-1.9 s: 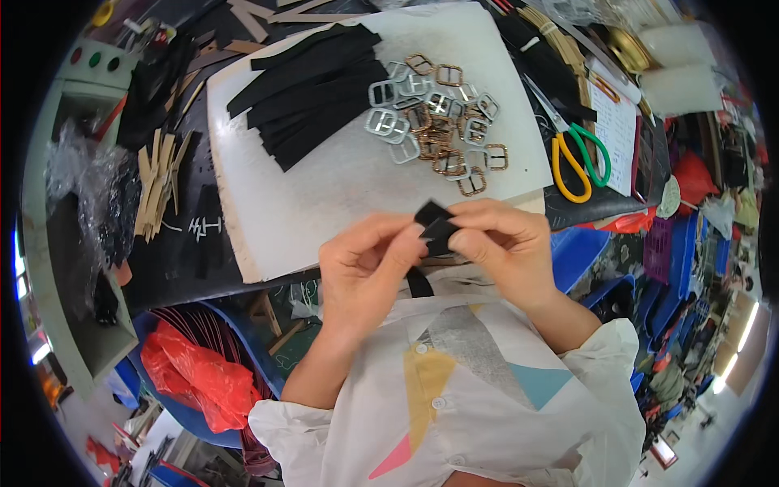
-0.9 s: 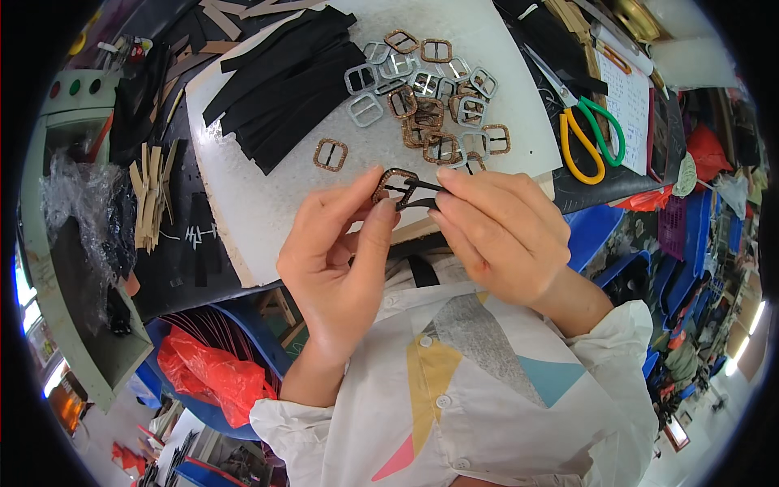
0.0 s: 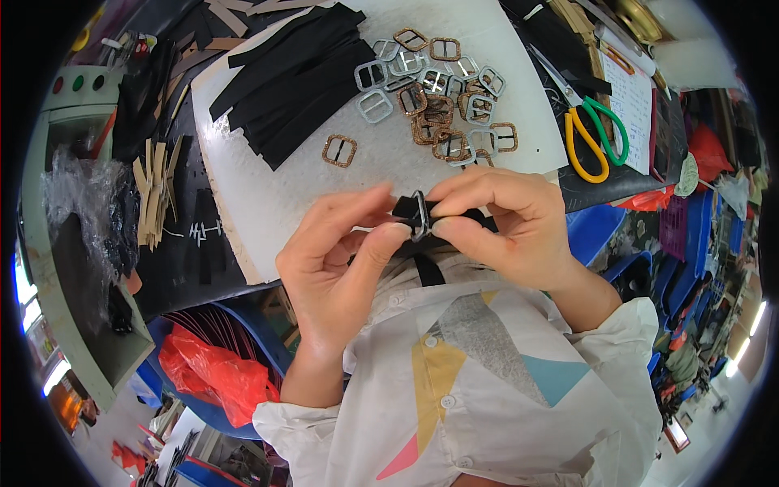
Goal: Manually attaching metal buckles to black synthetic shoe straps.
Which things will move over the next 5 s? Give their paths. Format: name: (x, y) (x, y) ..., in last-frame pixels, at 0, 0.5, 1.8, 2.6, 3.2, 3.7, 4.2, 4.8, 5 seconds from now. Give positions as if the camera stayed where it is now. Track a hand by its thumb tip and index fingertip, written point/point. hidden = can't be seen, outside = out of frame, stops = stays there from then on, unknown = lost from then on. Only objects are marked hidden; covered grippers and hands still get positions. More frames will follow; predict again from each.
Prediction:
black strap: (441, 215) (432, 222) (398, 215) (207, 232) (198, 235) stops
metal buckle: (420, 215) (415, 225) (386, 224) (204, 233) (197, 235) stops
black strap: hidden hidden hidden hidden (308, 132) (292, 228) (421, 270) (417, 225) (424, 215)
left hand: (397, 228)/(384, 191) (397, 234)/(392, 211) (376, 244)/(365, 216) (209, 239)/(196, 238) (286, 175)/(271, 162) (262, 209)/(277, 185) (391, 218)/(398, 208) (399, 223)/(395, 203) (393, 213)/(383, 193)
right hand: (443, 232)/(442, 214) (435, 233)/(427, 214) (400, 219)/(385, 193) (317, 103)/(305, 82) (301, 97)/(293, 82) (370, 236)/(329, 222) (439, 280)/(420, 268) (436, 236)/(432, 225) (444, 237)/(440, 219)

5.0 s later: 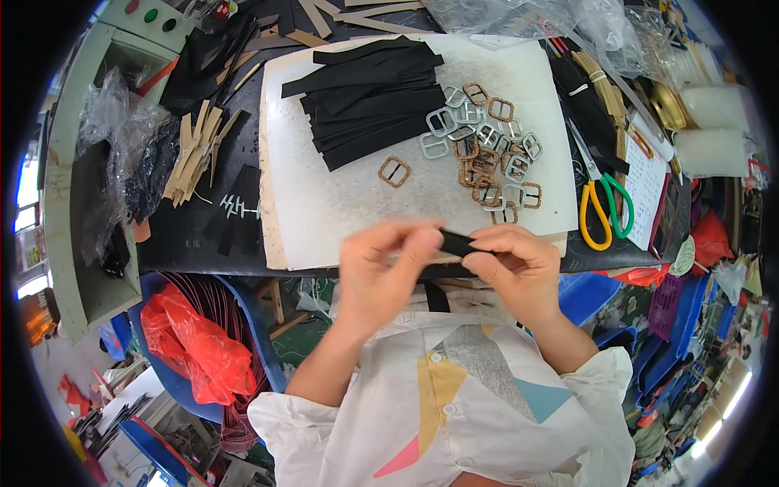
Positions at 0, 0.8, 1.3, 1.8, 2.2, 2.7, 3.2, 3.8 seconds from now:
black strap: (456, 243) (462, 213) (455, 233) (452, 235) (454, 246) (448, 243) (391, 226) (419, 237)
metal buckle: (393, 172) (428, 201) (435, 219) (442, 227) (447, 246) (438, 242) (438, 230) (403, 245)
left hand: (432, 235)/(426, 217) (424, 219)/(419, 193) (419, 241)/(419, 218) (421, 248)/(427, 231) (417, 252)/(420, 229) (415, 246)/(414, 232) (335, 231)/(355, 219) (395, 260)/(389, 239)
right hand: (467, 266)/(468, 250) (470, 238)/(478, 218) (460, 249)/(464, 235) (457, 254)/(457, 241) (457, 263)/(458, 248) (449, 261)/(458, 228) (423, 254)/(433, 208) (422, 244)/(413, 222)

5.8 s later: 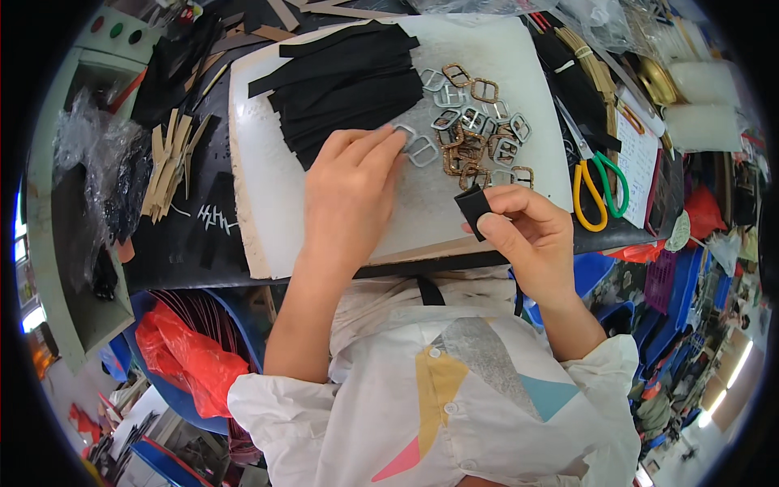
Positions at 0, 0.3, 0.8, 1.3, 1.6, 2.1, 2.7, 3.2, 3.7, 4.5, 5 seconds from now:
black strap: (475, 211) (450, 188) (449, 197) (439, 212) (447, 215) (433, 221) (422, 254) (447, 224) (278, 219) hidden hidden
metal buckle: (403, 135) (413, 168) (417, 190) (424, 198) (423, 199) (424, 219) (412, 253) (427, 241) (273, 227) hidden hidden
clear plastic bag: (100, 164) (100, 164) (100, 164) (100, 164) (100, 164) (100, 164) (100, 164) (100, 164) (100, 164) (122, 173) (100, 259)
left hand: (396, 155)/(402, 132) (394, 185)/(395, 160) (405, 211)/(399, 186) (409, 222)/(415, 200) (410, 225)/(420, 208) (410, 234)/(401, 205) (394, 249)/(393, 231) (362, 247)/(390, 229) (269, 242)/(260, 231) (90, 162)/(92, 158) (75, 278)/(72, 255)
right hand: (480, 226)/(479, 208) (466, 210)/(471, 195) (462, 219)/(472, 204) (449, 227)/(455, 216) (447, 220)/(455, 211) (439, 231)/(443, 218) (413, 266)/(410, 230) (434, 265)/(413, 211) (329, 227)/(314, 188) (202, 191)/(189, 179) (164, 219)/(155, 212)

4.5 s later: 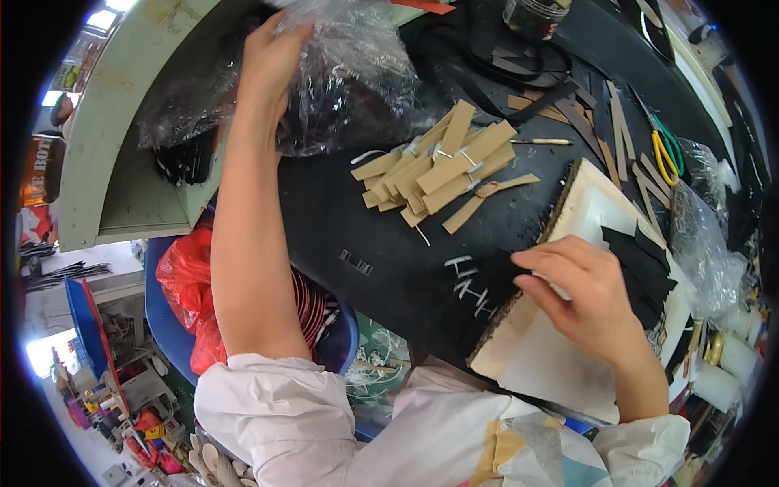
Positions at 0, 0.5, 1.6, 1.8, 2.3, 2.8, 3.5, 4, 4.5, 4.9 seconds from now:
clear plastic bag: (341, 79) (233, 170) (259, 94) (259, 111) stops
pile of tan straps: (438, 164) (438, 164) (438, 164) (438, 164) (438, 164) (438, 164) (438, 164) (438, 164) (442, 169) (399, 146)
black strap with buckle: hidden hidden hidden hidden hidden hidden hidden (464, 274) (470, 275) (429, 230)
left hand: (311, 17)/(306, 14) (161, 144)/(186, 109) (312, 99)/(225, 99) (271, 264)/(228, 246) (313, 316)/(272, 295) (457, 346)/(456, 329) (555, 335)/(576, 320) (459, 291)/(447, 279) (444, 283)/(437, 277) (423, 231)/(416, 226)
right hand: (526, 282)/(528, 261) (460, 264)/(458, 246) (623, 342)/(619, 330) (631, 352)/(628, 341) (630, 389)/(631, 379) (637, 398)/(642, 392) (643, 294)/(652, 287) (625, 276)/(629, 261) (510, 194)/(495, 173) (442, 156)/(407, 134)

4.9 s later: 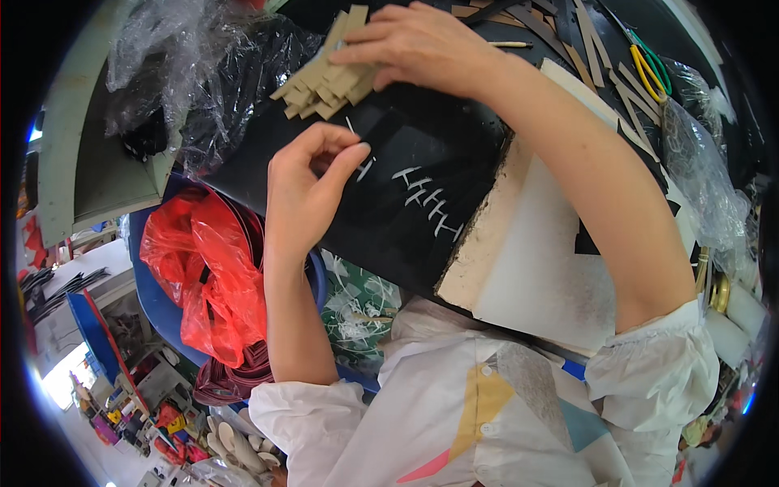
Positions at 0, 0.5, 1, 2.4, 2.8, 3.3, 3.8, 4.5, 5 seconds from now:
black strap: hidden hidden hidden hidden hidden hidden hidden (631, 236) (631, 290)
pile of tan straps: (331, 71) (341, 56) stops
black strap with buckle: (369, 146) (361, 139) (353, 129) (353, 129) (353, 129) (353, 129) (353, 129) hidden hidden
black strap with buckle: (409, 179) (411, 178) (376, 124) (376, 128) (376, 128) (376, 128) (376, 128) hidden hidden
black strap with buckle: hidden (422, 189) (414, 179) (389, 154) (381, 140) (381, 140) (381, 140) hidden hidden
black strap with buckle: hidden hidden (433, 203) (433, 203) (432, 200) (427, 162) (427, 162) hidden hidden
left hand: (361, 148)/(355, 145) (345, 176)/(335, 168) (346, 200)/(340, 192) (368, 216)/(345, 207) (351, 188)/(331, 176) (405, 249)/(394, 240) (392, 223)/(372, 218) (406, 228)/(390, 219) (559, 305)/(562, 273)
right hand: (381, 74)/(337, 57) (453, 160)/(455, 154) (418, 90)/(428, 84) (463, 140)/(467, 136) (468, 163)/(466, 152) (461, 116)/(457, 96) (539, 168)/(533, 148) (644, 269)/(652, 261) (633, 290)/(629, 280)

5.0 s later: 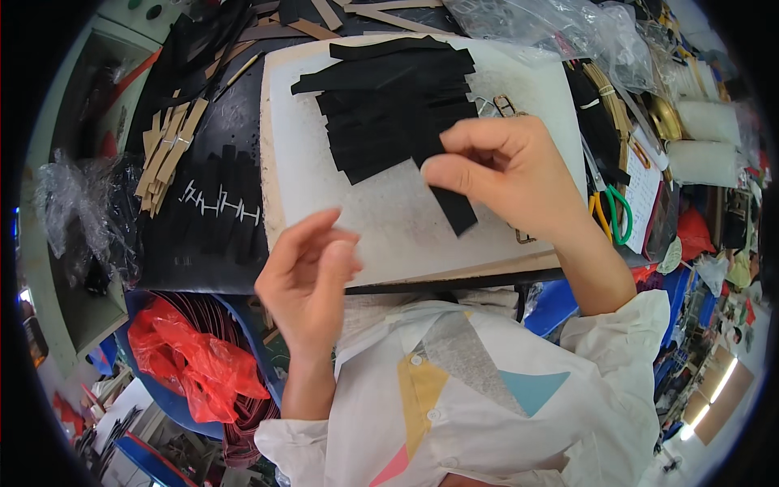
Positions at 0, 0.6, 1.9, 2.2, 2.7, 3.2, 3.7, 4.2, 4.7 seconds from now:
black strap: (441, 177) (457, 233) (517, 216) (503, 224) (494, 242) (493, 261) (488, 261) (453, 259) (492, 250)
metal buckle: (471, 177) (471, 177) (474, 195) (469, 219) (486, 235) (485, 263) (473, 262) (496, 254) (469, 263)
left hand: (345, 243)/(333, 213) (424, 220)/(445, 242) (459, 216)/(467, 198) (459, 233)/(451, 209) (465, 254)/(484, 243) (460, 270)/(465, 245) (452, 264)/(454, 250) (388, 253)/(408, 238) (452, 274)/(449, 249)
right hand: (433, 176)/(435, 168) (472, 252)/(462, 243) (523, 240)/(529, 222) (513, 246)/(524, 230) (502, 257)/(507, 245) (498, 272)/(495, 260) (484, 278)/(490, 248) (483, 286)/(481, 232) (488, 257)/(477, 241)

